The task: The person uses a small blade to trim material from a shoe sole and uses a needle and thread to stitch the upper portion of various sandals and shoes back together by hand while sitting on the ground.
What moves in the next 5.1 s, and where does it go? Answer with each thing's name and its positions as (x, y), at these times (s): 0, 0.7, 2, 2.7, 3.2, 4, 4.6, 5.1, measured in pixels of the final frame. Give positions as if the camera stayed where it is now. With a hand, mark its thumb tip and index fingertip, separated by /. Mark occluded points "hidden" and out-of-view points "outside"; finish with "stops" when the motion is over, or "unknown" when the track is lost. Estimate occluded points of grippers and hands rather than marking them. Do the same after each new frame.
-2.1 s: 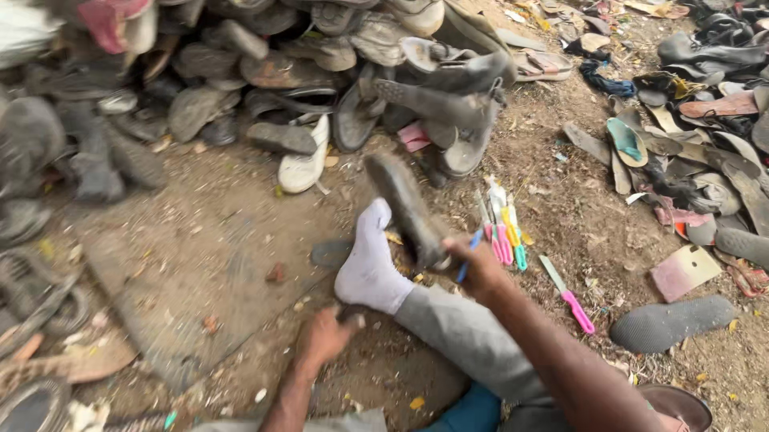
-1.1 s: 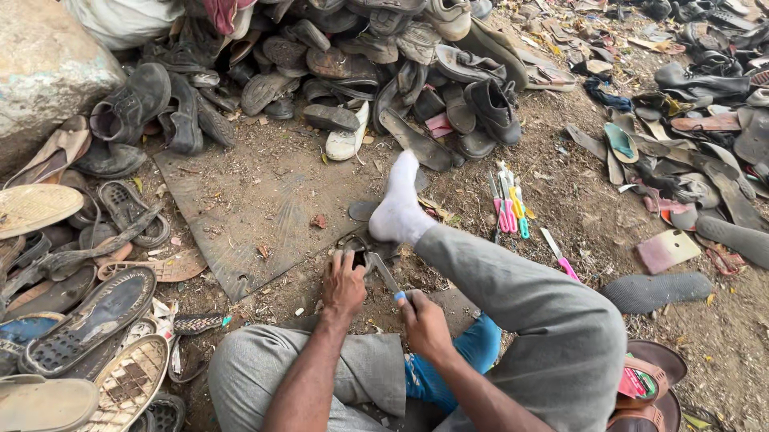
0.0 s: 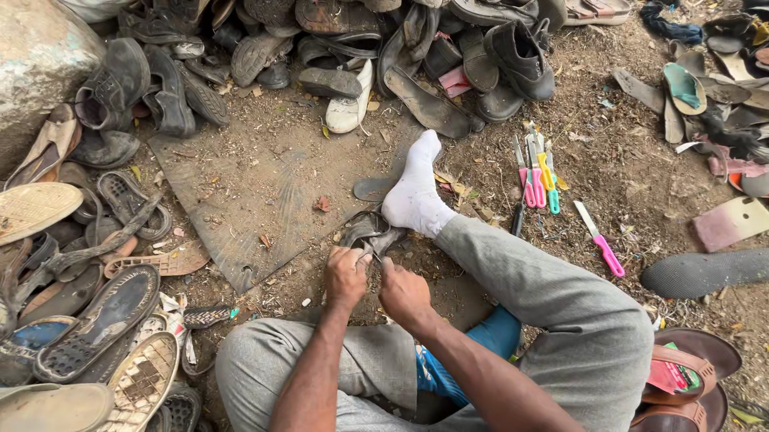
worn dark leather shoe: (370, 234) (381, 239) (426, 235) (441, 239) (451, 239) (368, 225) (357, 224) (361, 213)
blue-handled knife: (381, 263) (377, 286) (443, 298) (446, 280) (439, 312) (441, 286) (409, 241) (389, 253)
left hand: (368, 254)/(364, 256) (365, 251)/(368, 254) (442, 271)/(425, 269) (459, 251)/(456, 251) (450, 251)/(454, 242) (411, 217)/(410, 218) (403, 208)/(393, 222) (374, 200)/(371, 203)
right hand: (390, 281)/(390, 271) (376, 296)/(379, 305) (443, 310)/(436, 316) (442, 284)/(444, 290) (437, 314)/(438, 322) (441, 298)/(437, 305) (413, 247)/(413, 249) (391, 264)/(389, 267)

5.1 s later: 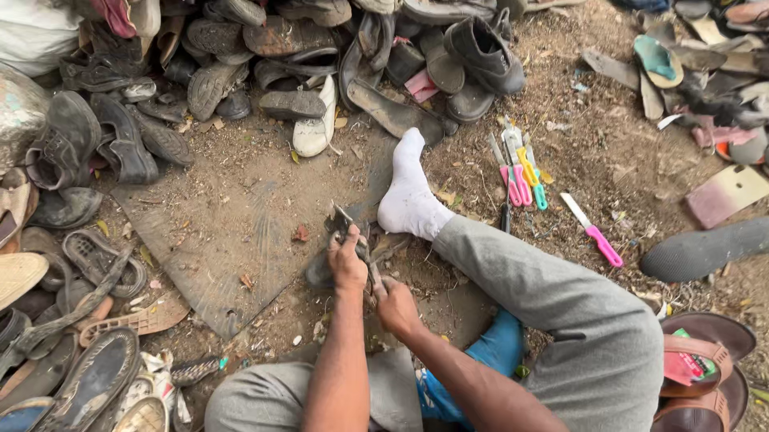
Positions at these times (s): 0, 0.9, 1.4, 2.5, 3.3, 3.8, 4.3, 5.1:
worn dark leather shoe: (340, 240) (367, 240) (361, 248) (362, 267) (345, 265) (348, 244) (331, 245) (205, 300)
blue-handled knife: (375, 276) (396, 297) (375, 321) (376, 327) (380, 364) (382, 242) (350, 276) (387, 304)
left hand: (351, 225)/(349, 228) (386, 259)/(371, 283) (354, 254)/(359, 271) (337, 258)/(352, 254) (316, 256)/(315, 268) (362, 252)/(325, 230) (330, 253)/(313, 258) (204, 288)/(188, 302)
right hand: (378, 289)/(377, 291) (393, 300)/(394, 303) (372, 330)/(376, 336) (375, 340)/(371, 349) (381, 362)/(376, 356) (384, 245)/(383, 240) (353, 283)/(347, 271) (403, 324)/(396, 311)

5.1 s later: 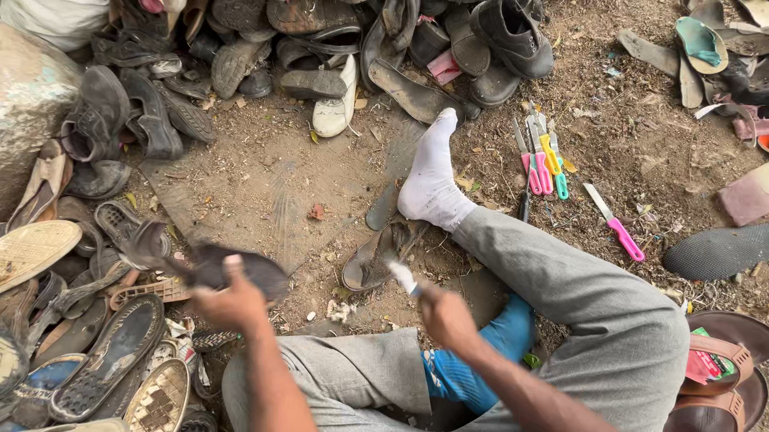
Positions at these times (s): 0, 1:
worn dark leather shoe: (234, 270) (334, 230)
blue-handled knife: (407, 282) (431, 263)
left hand: (234, 257)/(219, 271) (406, 274)/(384, 232)
right hand: (422, 301)/(415, 289) (442, 277)/(437, 262)

